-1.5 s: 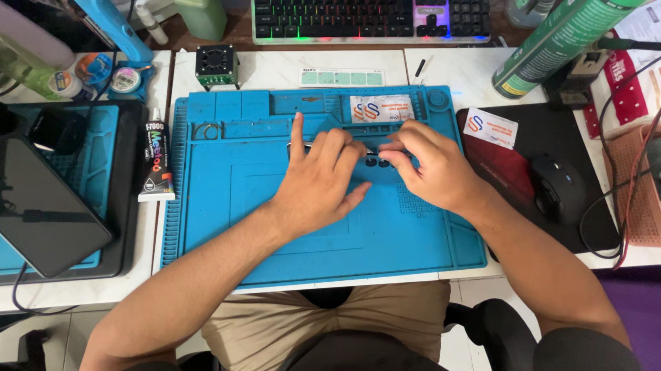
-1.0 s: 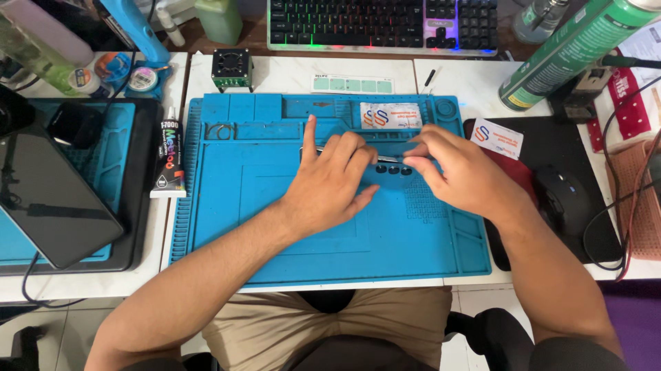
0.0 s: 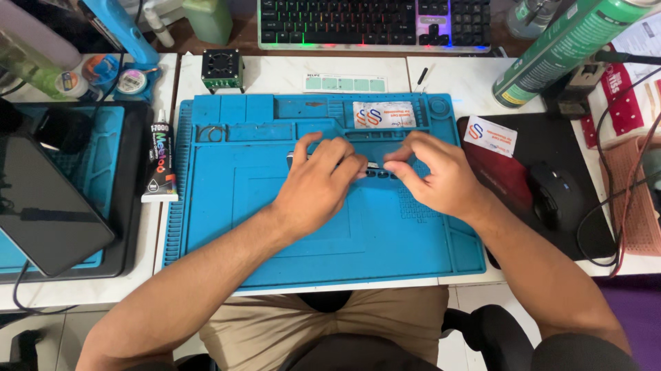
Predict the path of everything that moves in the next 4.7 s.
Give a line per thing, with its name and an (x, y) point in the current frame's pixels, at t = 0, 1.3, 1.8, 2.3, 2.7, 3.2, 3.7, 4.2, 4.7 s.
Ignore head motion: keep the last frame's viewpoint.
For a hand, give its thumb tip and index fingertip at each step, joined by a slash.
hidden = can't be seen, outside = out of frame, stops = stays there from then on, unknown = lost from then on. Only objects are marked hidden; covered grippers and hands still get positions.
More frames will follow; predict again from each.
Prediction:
thin translucent plastic pry card: (382, 153) (389, 149) (401, 146) (381, 146) (394, 148) (400, 148) (387, 147) (394, 144) (386, 144)
left hand: (352, 177)/(362, 168) (366, 184)/(360, 159) (367, 184)/(359, 159) (367, 184)/(362, 159) (367, 182)/(362, 159) (372, 184)/(366, 157) (372, 185)/(365, 158) (370, 174)/(368, 162) (368, 177)/(375, 162)
right hand: (389, 167)/(398, 160) (392, 166)/(400, 153) (405, 166)/(405, 154) (382, 164)/(382, 156) (402, 167)/(402, 156) (404, 164)/(406, 150) (391, 163)/(401, 149) (395, 163)/(393, 128) (401, 161)/(375, 113)

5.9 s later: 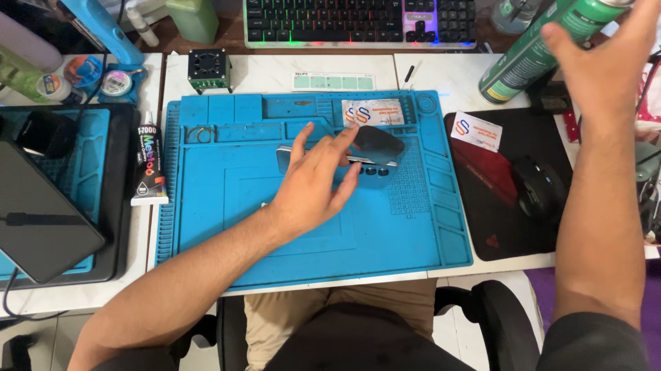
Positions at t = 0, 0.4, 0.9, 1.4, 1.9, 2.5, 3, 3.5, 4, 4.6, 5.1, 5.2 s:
thin translucent plastic pry card: (377, 144) (376, 145) (375, 145) (375, 149) (378, 153) (379, 153) (381, 159) (381, 159) (384, 158) (401, 149) stops
green aerosol spray can: (549, 43) (583, 103) (468, 254) (462, 245) (463, 243) (464, 242) (606, 148) (552, 43) (540, 44) stops
left hand: (354, 171)/(354, 127) (355, 174)/(351, 126) (355, 167)/(357, 118) (356, 168)/(361, 127) (353, 166)/(363, 131) (353, 164)/(367, 135) (351, 166)/(368, 140) (351, 165)/(366, 138) (352, 168)/(372, 135) (357, 178)/(358, 164) (362, 185)/(360, 162) (362, 185)/(360, 162)
right hand: (553, 44)/outside (587, 90)/(610, 57) (443, 243)/(445, 179) (432, 232)/(432, 172) (428, 228)/(432, 171) (427, 226)/(431, 171) (603, 120)/(648, 77) (577, 17)/outside (424, 173)/(420, 127) (399, 170)/(407, 149) (391, 168)/(399, 159) (389, 168)/(396, 158)

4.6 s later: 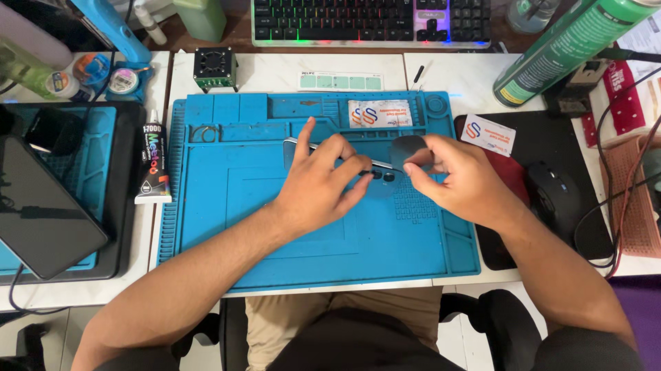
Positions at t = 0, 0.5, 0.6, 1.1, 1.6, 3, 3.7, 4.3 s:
thin translucent plastic pry card: (411, 153) (409, 155) (406, 153) (421, 156) (419, 158) (420, 137) (423, 148) (429, 148)
left hand: (365, 182)/(367, 167) (369, 188)/(369, 164) (369, 188)/(368, 165) (368, 187)/(368, 165) (367, 191)/(366, 164) (360, 195)/(375, 146) (359, 196)/(374, 147) (360, 191)/(373, 151)
right hand: (409, 173)/(417, 153) (400, 171)/(408, 163) (398, 172)/(405, 161) (413, 177)/(421, 147) (413, 179)/(428, 165) (408, 156)/(410, 136) (405, 165)/(409, 158) (408, 162)/(412, 148)

